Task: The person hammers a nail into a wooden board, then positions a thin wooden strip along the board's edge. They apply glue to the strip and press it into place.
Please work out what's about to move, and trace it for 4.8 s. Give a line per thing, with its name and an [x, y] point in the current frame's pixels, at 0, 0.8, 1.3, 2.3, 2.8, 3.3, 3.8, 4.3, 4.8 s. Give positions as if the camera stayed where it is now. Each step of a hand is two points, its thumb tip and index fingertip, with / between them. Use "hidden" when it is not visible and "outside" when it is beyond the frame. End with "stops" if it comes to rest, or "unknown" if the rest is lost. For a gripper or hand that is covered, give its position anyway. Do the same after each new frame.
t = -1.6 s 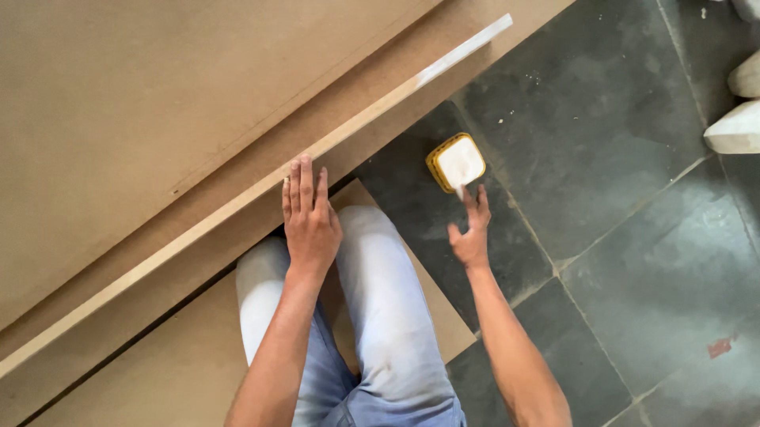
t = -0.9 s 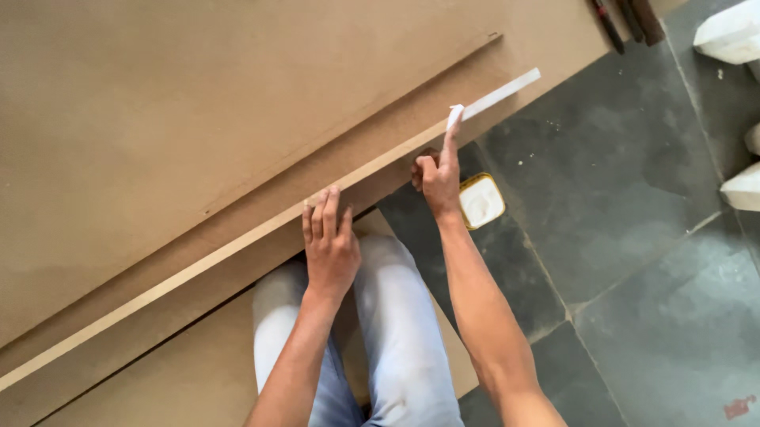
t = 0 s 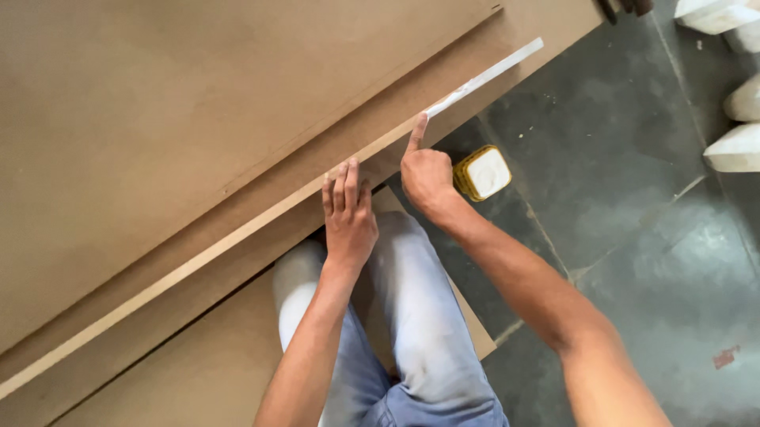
long narrow MDF board: [267, 228] [281, 201] [288, 203] [277, 207] [297, 190] [285, 195] [282, 195] [269, 203] [275, 198]
left hand: [363, 196]/[365, 181] [362, 198]/[365, 182] [361, 194]/[365, 181] [360, 198]/[364, 177] [345, 207]/[346, 188] [340, 206]/[343, 190] stops
right hand: [412, 167]/[430, 114] [460, 149]/[468, 93] [440, 160]/[451, 104] [415, 171]/[408, 120] [439, 146]/[445, 87] [422, 150]/[424, 91] [392, 176]/[374, 124] [440, 130]/[451, 68] [464, 116]/[480, 52]

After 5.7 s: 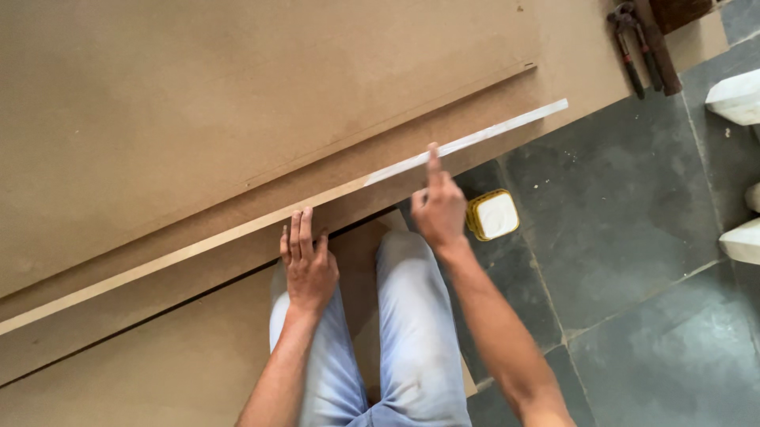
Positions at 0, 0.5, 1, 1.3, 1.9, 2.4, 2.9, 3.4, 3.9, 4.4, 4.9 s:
long narrow MDF board: [271, 230] [290, 221] [301, 226] [250, 232] [276, 212] [302, 193] [302, 193] [302, 193] [302, 193] [311, 196] [279, 226]
left hand: [323, 249]/[326, 231] [322, 246]/[326, 229] [295, 249]/[302, 227] [225, 242]/[218, 228] [278, 216]/[267, 193] [301, 249]/[298, 227] [301, 245]/[298, 228] [301, 243]/[298, 226] [306, 236]/[303, 215] [297, 229]/[284, 201] [293, 232]/[284, 206]
right hand: [420, 192]/[428, 144] [492, 170]/[516, 122] [445, 220]/[459, 181] [446, 233]/[462, 209] [418, 240]/[439, 215] [428, 255]/[447, 229] [455, 233]/[469, 207] [455, 234]/[462, 213] [401, 218]/[408, 181] [409, 170]/[443, 128] [391, 183]/[423, 140]

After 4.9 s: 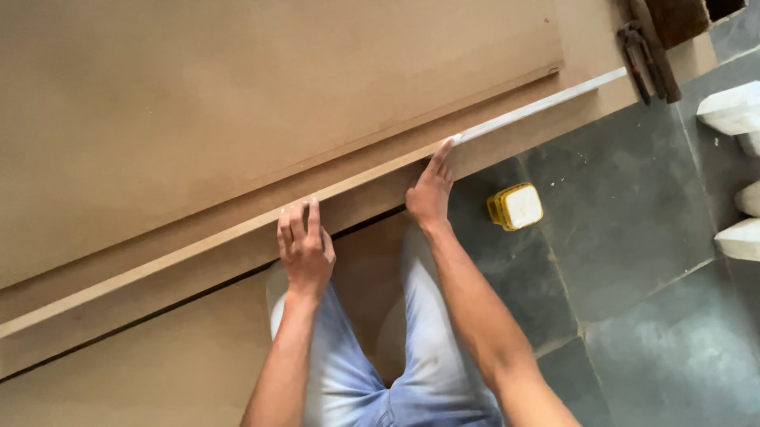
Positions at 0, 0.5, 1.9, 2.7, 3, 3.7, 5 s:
long narrow MDF board: [315, 211] [317, 231] [329, 216] [312, 217] [304, 214] [294, 217] [277, 228]
left hand: [318, 225]/[312, 198] [328, 225]/[314, 201] [345, 226]/[344, 193] [345, 225]/[343, 194] [298, 237]/[282, 209] [294, 244]/[280, 211] [294, 251]/[280, 217]
right hand: [416, 183]/[453, 140] [407, 202]/[420, 156] [420, 209]/[420, 164] [392, 219]/[381, 177] [412, 193]/[424, 142] [391, 208]/[396, 158] [343, 234]/[333, 187]

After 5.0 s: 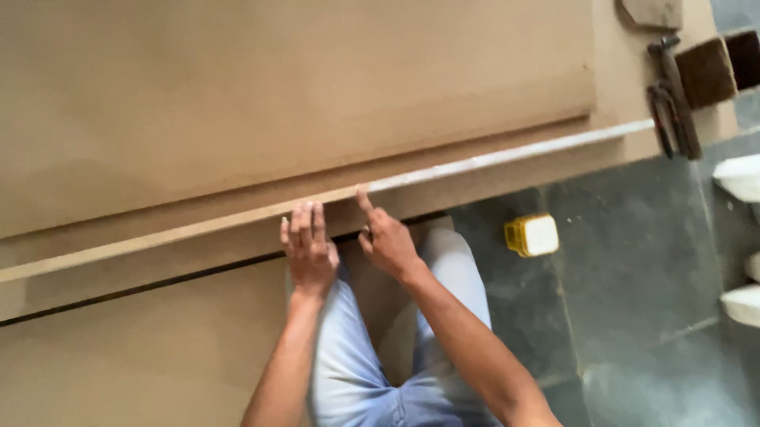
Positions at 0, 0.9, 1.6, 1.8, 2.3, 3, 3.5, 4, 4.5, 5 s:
long narrow MDF board: [338, 206] [361, 197] [344, 197] [346, 190] [383, 176] [410, 180] [434, 201] [443, 177] [496, 168] [496, 168]
left hand: [323, 241]/[317, 205] [325, 238]/[318, 203] [321, 237]/[315, 201] [316, 233]/[310, 198] [317, 225]/[312, 192] [254, 219]/[256, 204] [267, 231]/[261, 224] [274, 220]/[270, 206] [284, 225]/[268, 202] [262, 248]/[245, 229]
right hand: [372, 230]/[372, 183] [381, 231]/[381, 181] [361, 223]/[367, 170] [438, 190]/[471, 146] [499, 177]/[499, 133] [481, 222]/[501, 183] [509, 231]/[536, 207] [476, 229]/[507, 207] [483, 225]/[509, 209] [474, 232]/[488, 209]

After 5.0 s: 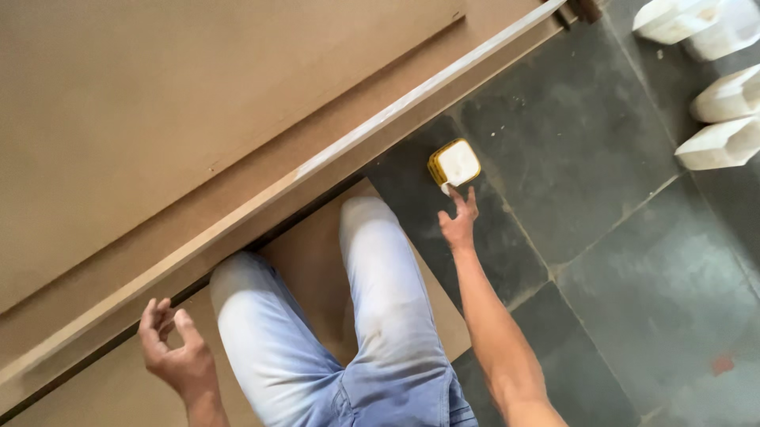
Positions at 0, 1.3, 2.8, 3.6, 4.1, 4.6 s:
long narrow MDF board: [275, 199] [338, 85] [340, 80] [333, 61] stops
left hand: [180, 314]/[154, 301] [269, 203]/[251, 175] [303, 188]/[292, 161] [310, 175]/[297, 147] [315, 177]/[303, 149] [288, 191]/[272, 162]
right hand: [441, 214]/[450, 185] [389, 138]/[413, 80] [411, 133]/[409, 77] [399, 144]/[387, 92] [391, 138]/[389, 76] [404, 141]/[407, 79]

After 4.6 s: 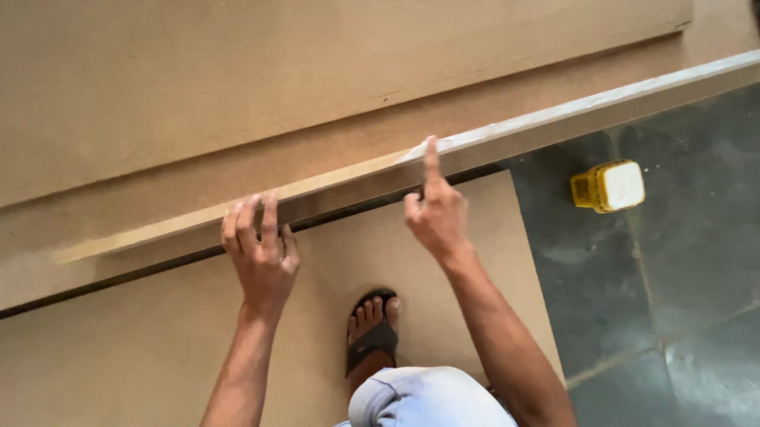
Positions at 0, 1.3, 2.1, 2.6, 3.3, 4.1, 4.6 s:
long narrow MDF board: [398, 170] [358, 178] [359, 178] [345, 178] stops
left hand: [282, 226]/[271, 196] [282, 226]/[268, 198] [277, 228]/[263, 198] [286, 229]/[255, 200] [287, 227]/[256, 200] [287, 228]/[258, 201] [287, 233]/[260, 205]
right hand: [419, 195]/[437, 134] [344, 224]/[340, 167] [350, 208]/[363, 148] [423, 178]/[413, 135] [451, 159]/[480, 104] [427, 170]/[440, 110] [369, 207]/[374, 152]

